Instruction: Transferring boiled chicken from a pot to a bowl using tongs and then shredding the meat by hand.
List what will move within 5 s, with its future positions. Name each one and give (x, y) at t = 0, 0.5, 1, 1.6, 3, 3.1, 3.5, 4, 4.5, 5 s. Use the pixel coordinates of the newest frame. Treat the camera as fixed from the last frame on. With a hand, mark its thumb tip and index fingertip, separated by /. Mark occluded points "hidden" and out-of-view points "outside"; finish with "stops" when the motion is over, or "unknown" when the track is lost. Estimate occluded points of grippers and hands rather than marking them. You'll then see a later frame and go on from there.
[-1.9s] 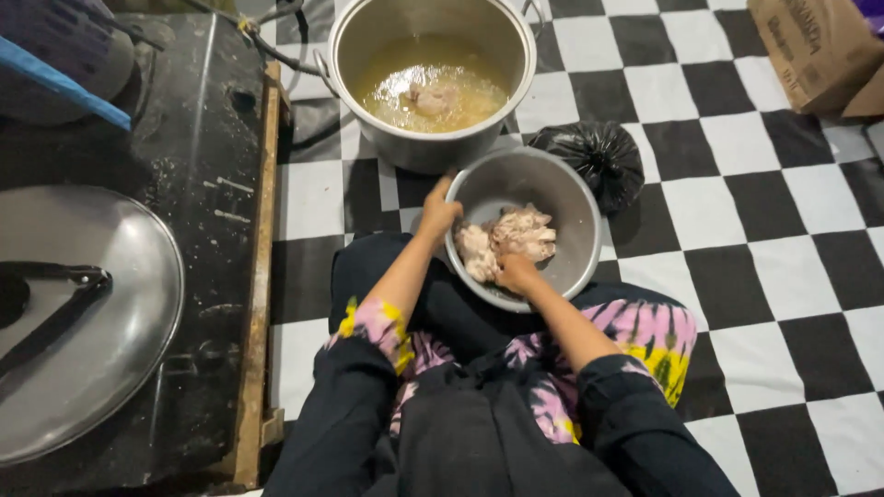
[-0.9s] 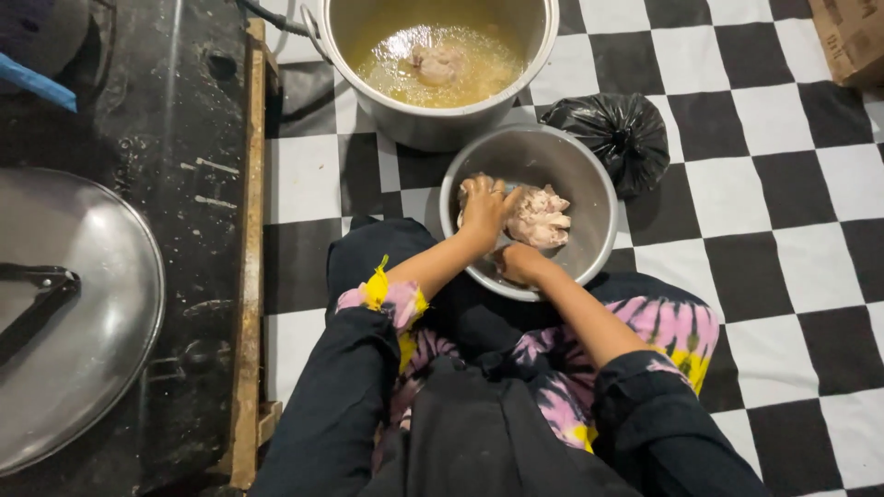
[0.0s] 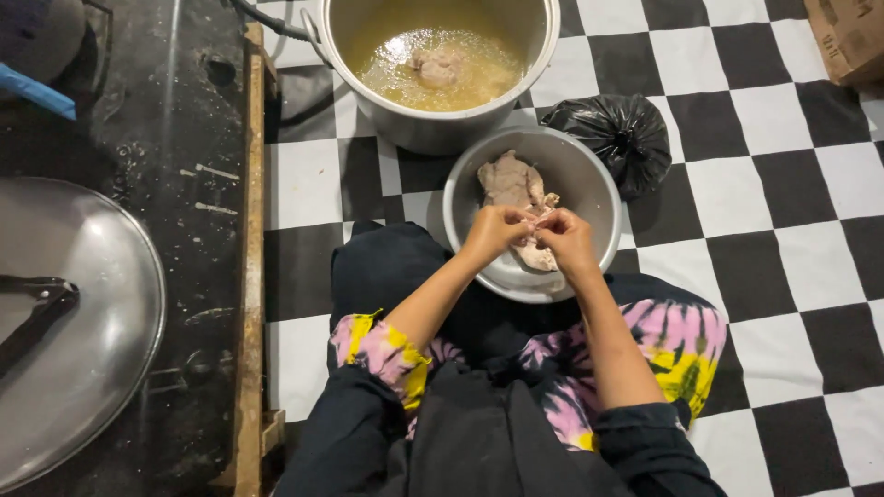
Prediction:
left hand: (531, 228)/(534, 216) (528, 223)/(526, 206) (527, 225)/(527, 208) (518, 216)/(521, 202) (528, 215)/(528, 198) (527, 214)/(527, 195) (525, 215)/(528, 183) (505, 229)/(511, 223) (514, 219)/(520, 216) (547, 218)/(546, 205)
right hand: (538, 232)/(539, 222) (529, 229)/(535, 213) (538, 223)/(533, 211) (524, 220)/(529, 208) (538, 218)/(529, 206) (539, 214)/(534, 204) (541, 212)/(539, 203) (559, 240)/(552, 232) (573, 210)/(571, 197) (548, 220)/(552, 201)

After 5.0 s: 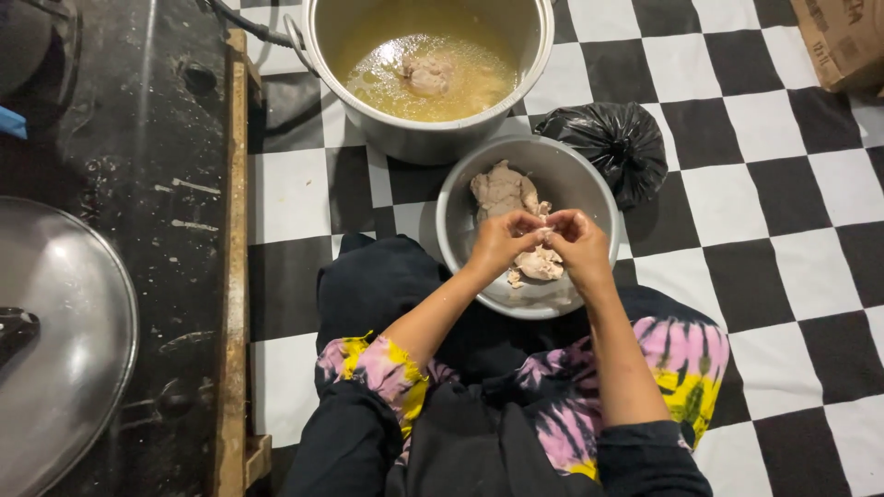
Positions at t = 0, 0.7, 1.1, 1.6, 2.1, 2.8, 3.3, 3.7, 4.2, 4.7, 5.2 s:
ragged boiled chicken piece: (539, 253) (526, 254) (525, 255) (524, 252) (523, 254) (525, 257) (527, 256) (527, 257) (530, 242) (534, 246) (542, 234)
left hand: (544, 234)/(542, 220) (529, 229)/(525, 212) (528, 231)/(528, 214) (521, 226)/(522, 209) (513, 227)/(508, 193) (513, 230)/(505, 186) (519, 230)/(514, 191) (521, 236)/(516, 184) (496, 235)/(510, 217) (504, 242)/(507, 235) (538, 227)/(540, 192)
right hand: (545, 236)/(548, 216) (536, 232)/(535, 214) (534, 234)/(536, 220) (534, 225)/(533, 214) (536, 230)/(528, 215) (533, 233)/(529, 215) (536, 230)/(532, 213) (532, 238)/(527, 218) (550, 256)/(537, 250) (534, 241)/(555, 213) (541, 242)/(546, 207)

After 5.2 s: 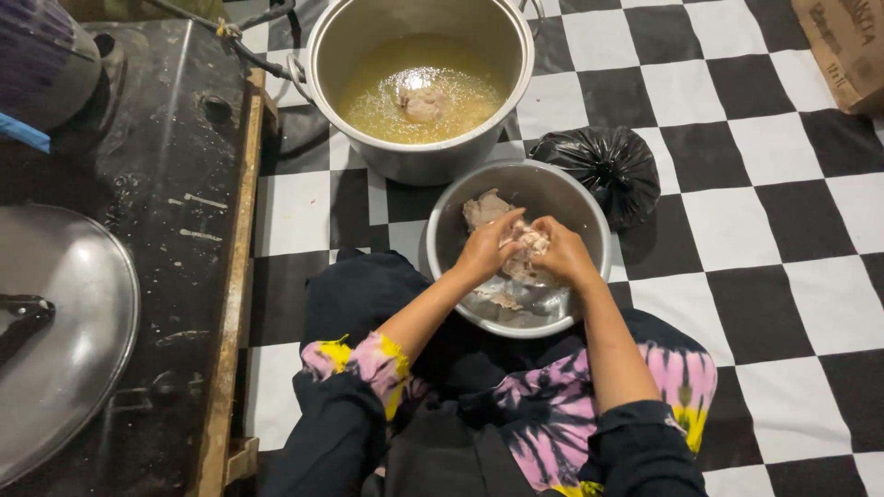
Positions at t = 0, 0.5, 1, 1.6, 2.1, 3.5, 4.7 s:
ragged boiled chicken piece: (525, 253) (518, 244) (512, 273) (519, 275) (510, 289) (497, 209) (497, 209)
small chunk of chicken meat: hidden hidden hidden hidden (511, 269) (530, 252) (527, 255)
left hand: (520, 246)/(522, 212) (511, 224)/(520, 210) (514, 232)/(508, 216) (512, 260)/(499, 258) (525, 292)/(505, 250) (539, 245)/(545, 230) (534, 250)/(536, 236)
right hand: (527, 261)/(533, 227) (538, 264)/(532, 220) (510, 259)/(511, 238) (539, 243)/(539, 241) (524, 266)/(521, 258) (548, 248)/(548, 234) (545, 248)/(547, 243)

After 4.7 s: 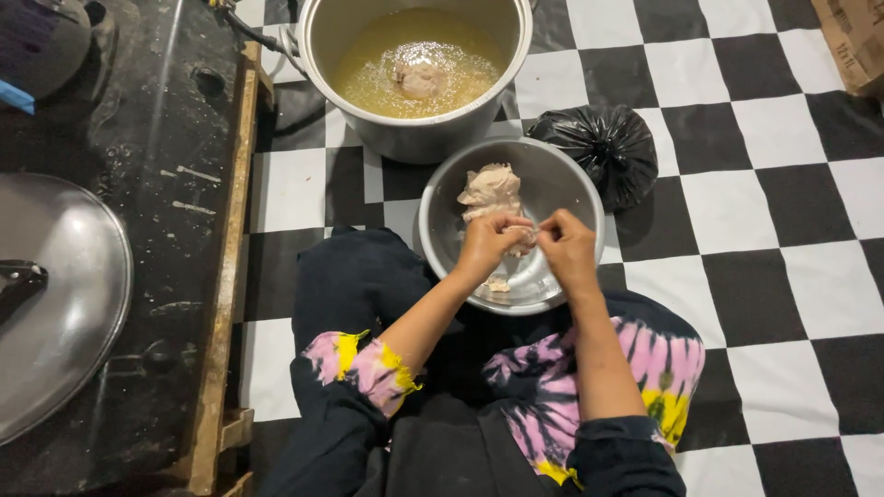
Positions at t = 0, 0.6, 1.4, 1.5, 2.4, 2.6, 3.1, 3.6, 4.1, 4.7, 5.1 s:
small chunk of chicken meat: (522, 237) (516, 227) (518, 236) (517, 235) (509, 226) (510, 223) (508, 226) (511, 227) (508, 232) (511, 237) (504, 227)
left hand: (528, 232)/(531, 218) (522, 218)/(522, 207) (524, 236)/(526, 223) (523, 239)/(525, 224) (521, 234)/(516, 218) (525, 234)/(520, 215) (522, 235)/(519, 215) (525, 236)/(522, 212) (518, 234)/(518, 212) (522, 238)/(520, 217) (510, 233)/(511, 218)
right hand: (540, 230)/(542, 226) (527, 233)/(531, 228) (527, 241)/(530, 236) (531, 238)/(530, 234) (552, 233)/(549, 222) (525, 242)/(529, 229) (525, 240)/(531, 231) (530, 240)/(530, 228) (544, 236)/(544, 224) (540, 236)/(538, 230) (548, 228)/(539, 222)

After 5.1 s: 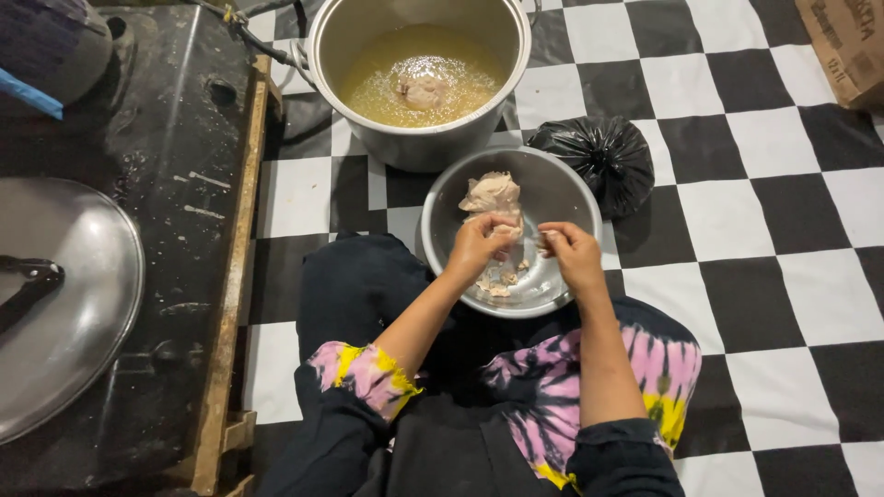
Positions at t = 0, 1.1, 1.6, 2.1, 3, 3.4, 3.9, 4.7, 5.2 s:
small chunk of chicken meat: (507, 232) (523, 229) (531, 215) (519, 222) (515, 220) (509, 214) (509, 215) (514, 220) (512, 225)
left hand: (513, 238)/(513, 223) (518, 226)/(524, 219) (534, 210)/(538, 198) (521, 221)/(527, 208) (522, 224)/(524, 212) (515, 220)/(517, 197) (517, 228)/(522, 197) (508, 218)/(514, 191) (510, 240)/(522, 194)
right hand: (550, 233)/(541, 227) (529, 231)/(529, 217) (554, 221)/(549, 212) (553, 214)/(557, 210) (547, 220)/(549, 214) (518, 230)/(521, 221) (516, 227)/(515, 217) (541, 232)/(532, 224) (521, 235)/(524, 232)

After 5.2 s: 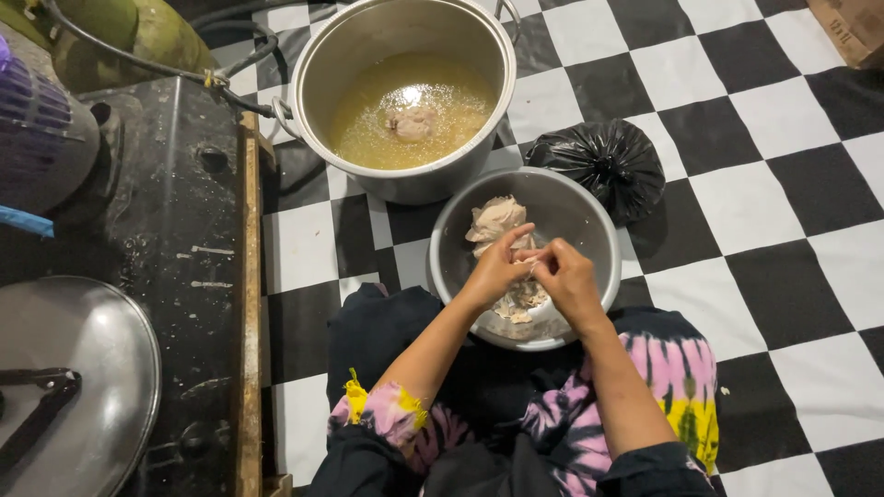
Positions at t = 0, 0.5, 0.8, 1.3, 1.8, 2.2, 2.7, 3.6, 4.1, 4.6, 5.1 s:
small chunk of chicken meat: (526, 257) (530, 254) (533, 253) (530, 253) (529, 257) (533, 255) (543, 252) (570, 254) (548, 266) (546, 270) hidden
left hand: (527, 273)/(532, 223) (535, 261)/(534, 231) (533, 258)/(531, 229) (537, 262)/(533, 230) (536, 269)/(535, 228) (523, 256)/(522, 221) (528, 268)/(529, 222) (521, 276)/(527, 260) (534, 297)/(536, 291) (519, 285)/(517, 279) (495, 280)/(496, 286)
right hand: (538, 266)/(540, 262) (546, 264)/(545, 256) (545, 261)/(544, 254) (544, 265)/(540, 255) (538, 267)/(539, 258) (553, 264)/(548, 259) (550, 260)/(548, 256) (567, 253)/(569, 251) (566, 274)/(550, 266) (549, 269)/(546, 267) (531, 298)/(531, 292)

